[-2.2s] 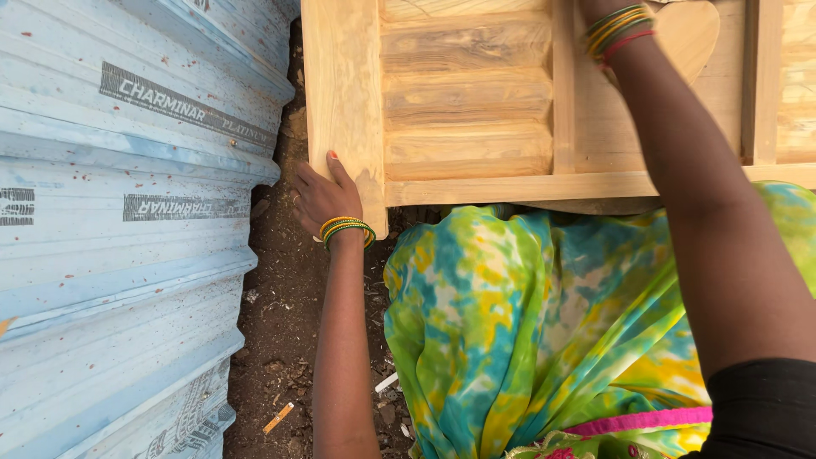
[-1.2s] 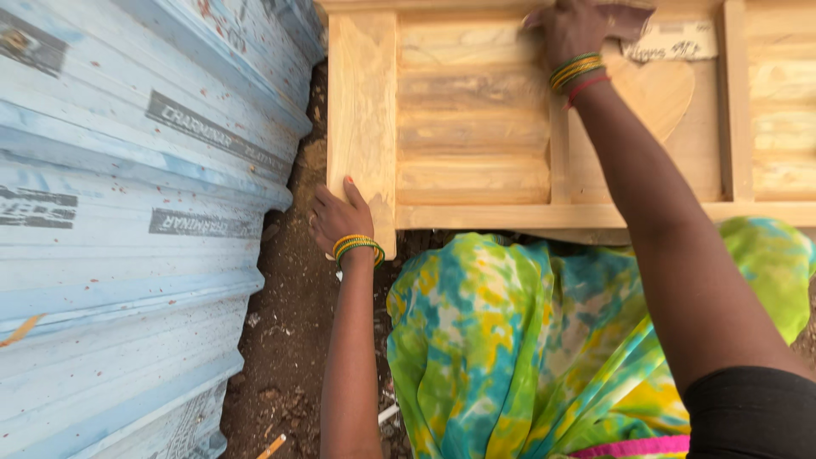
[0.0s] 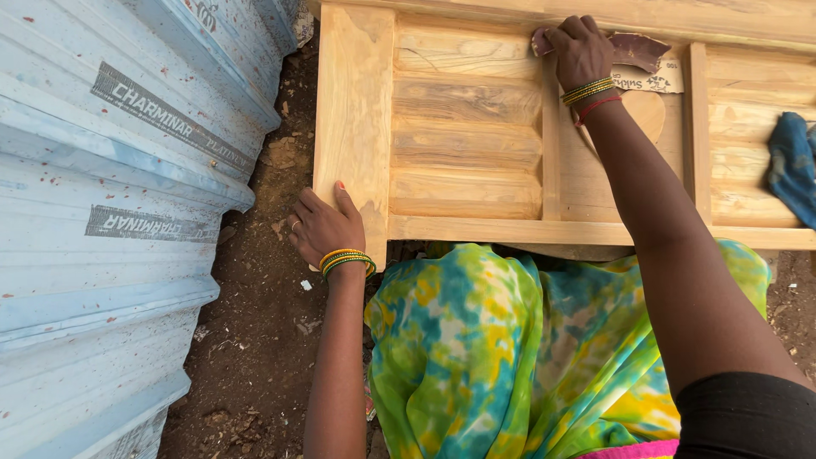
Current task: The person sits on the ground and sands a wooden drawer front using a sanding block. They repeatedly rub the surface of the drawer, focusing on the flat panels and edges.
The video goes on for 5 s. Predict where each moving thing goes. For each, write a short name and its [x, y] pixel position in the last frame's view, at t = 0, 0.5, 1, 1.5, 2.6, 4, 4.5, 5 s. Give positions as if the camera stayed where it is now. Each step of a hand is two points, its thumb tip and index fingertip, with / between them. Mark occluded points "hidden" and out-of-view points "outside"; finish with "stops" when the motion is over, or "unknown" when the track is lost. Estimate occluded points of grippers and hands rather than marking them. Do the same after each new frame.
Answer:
small folded maroon sandpaper: [543, 42] [546, 47] [541, 190] [540, 193] hidden hidden hidden hidden
left hand: [338, 186]/[314, 200] [339, 187]/[317, 203] [333, 188]/[313, 204] [333, 184]/[310, 199] [320, 170]/[294, 186] unknown
right hand: [558, 46]/[549, 44] [565, 49]/[552, 45] [562, 199]/[545, 181] [551, 208]/[545, 186] [636, 209]/[636, 212] [619, 187]/[620, 187] [575, 182]/[572, 181] [523, 189]/[524, 190]

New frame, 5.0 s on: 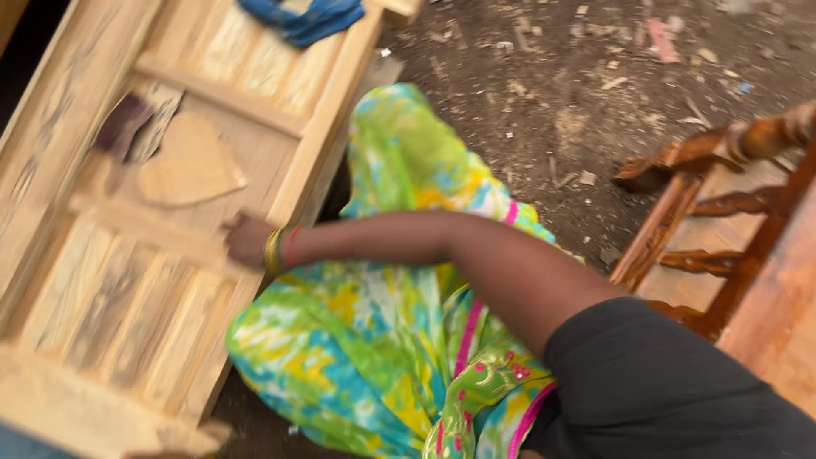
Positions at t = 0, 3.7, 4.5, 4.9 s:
right hand: [248, 257]/[252, 254] [257, 207]/[265, 204] [249, 288]/[252, 287] [260, 252]/[267, 247]

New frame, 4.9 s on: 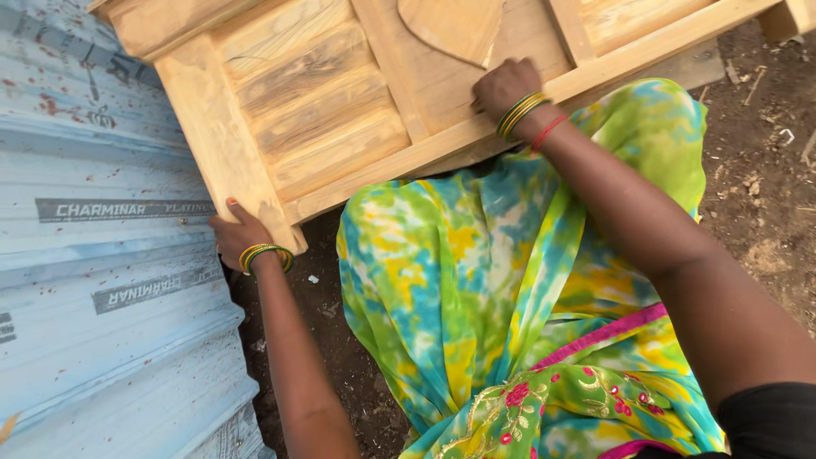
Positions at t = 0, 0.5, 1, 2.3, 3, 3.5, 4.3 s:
small folded maroon sandpaper: [478, 105] [469, 51] [442, 85] [444, 77] [442, 69] [439, 47] [424, 93]
left hand: [229, 198]/[223, 221] [222, 193]/[215, 215] [219, 195]/[208, 216] [218, 196]/[209, 218] [219, 196]/[211, 217] [218, 195]/[206, 214] [222, 192]/[215, 213]
right hand: [477, 98]/[485, 99] [471, 48]/[474, 30] [450, 87]/[445, 51] [458, 73]/[450, 63] [454, 73]/[452, 69] [450, 58]/[444, 31] [426, 93]/[431, 74]

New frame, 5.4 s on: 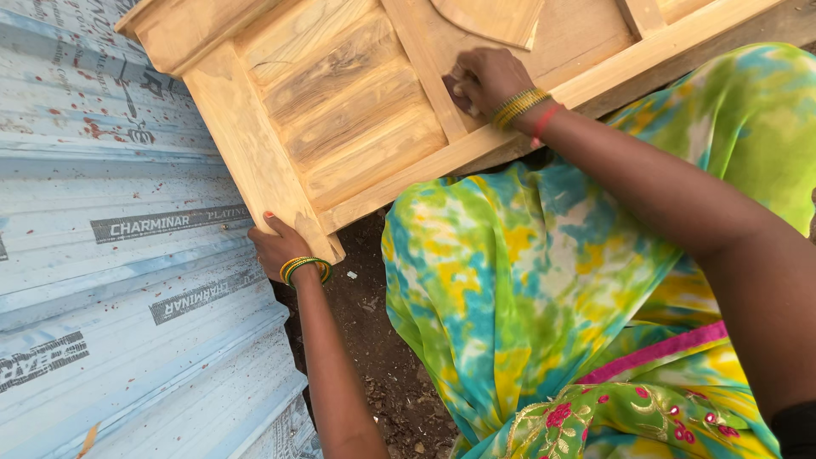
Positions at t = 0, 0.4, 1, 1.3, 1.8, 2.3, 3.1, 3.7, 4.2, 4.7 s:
small folded maroon sandpaper: [459, 91] [443, 56] [418, 4] outside [444, 49] [429, 54] [434, 51] [465, 100] [437, 82] [424, 62]
right hand: [456, 79]/[463, 75] outside outside outside [442, 37]/[443, 35] [428, 51]/[428, 50] [429, 31]/[436, 32] [459, 86]/[465, 84] [442, 85]/[447, 87] [431, 76]/[434, 68]

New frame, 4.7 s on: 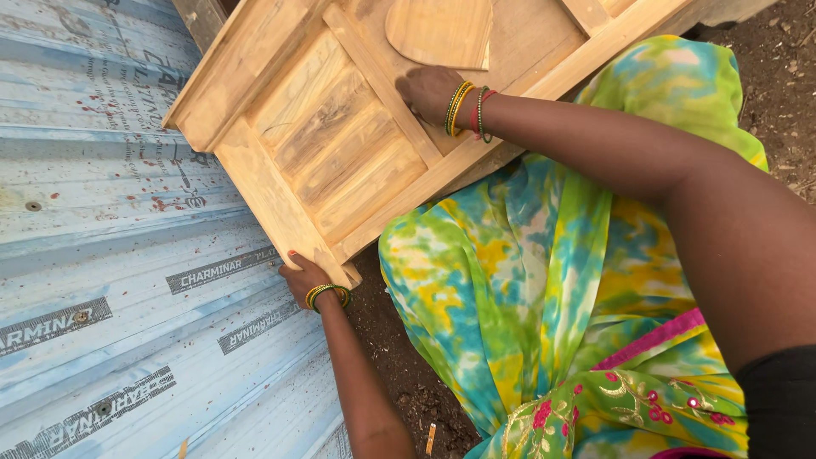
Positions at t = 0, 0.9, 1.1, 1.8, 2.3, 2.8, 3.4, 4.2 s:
small folded maroon sandpaper: [408, 97] [431, 114] [436, 128] [467, 116] [462, 143] [457, 147] [483, 124] [525, 63]
right hand: [417, 107]/[418, 100] [438, 114]/[433, 106] [448, 127]/[439, 129] [482, 113]/[477, 111] [473, 134]/[468, 134] [464, 145]/[461, 142] [487, 123]/[494, 106] [520, 47]/[532, 35]

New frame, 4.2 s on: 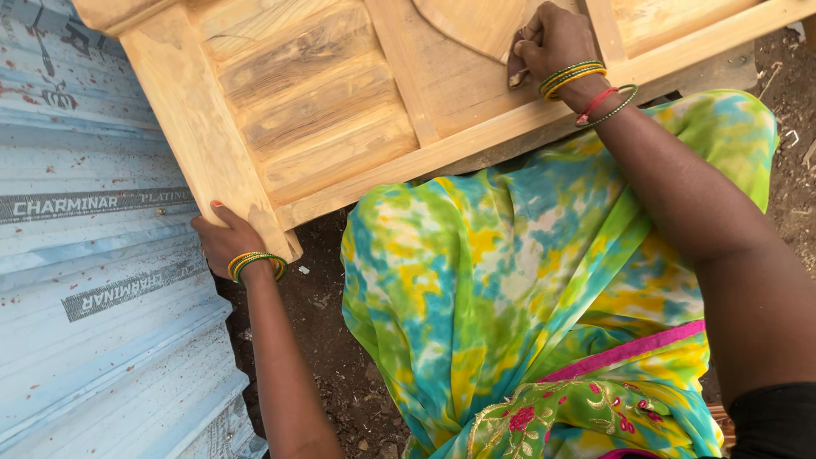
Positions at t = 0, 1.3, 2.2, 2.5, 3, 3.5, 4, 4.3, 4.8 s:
small folded maroon sandpaper: [519, 61] hidden [561, 50] outside outside outside outside [563, 7] [560, 7]
left hand: [215, 203]/[211, 222] [242, 205]/[235, 222] [250, 210]/[244, 228] [249, 207]/[244, 225] [248, 202]/[243, 218] [252, 202]/[248, 220] [255, 202]/[249, 220] [255, 203]/[243, 219] [258, 201]/[252, 219]
right hand: [519, 44]/[534, 37] outside [569, 28]/[575, 21] outside outside outside outside outside outside

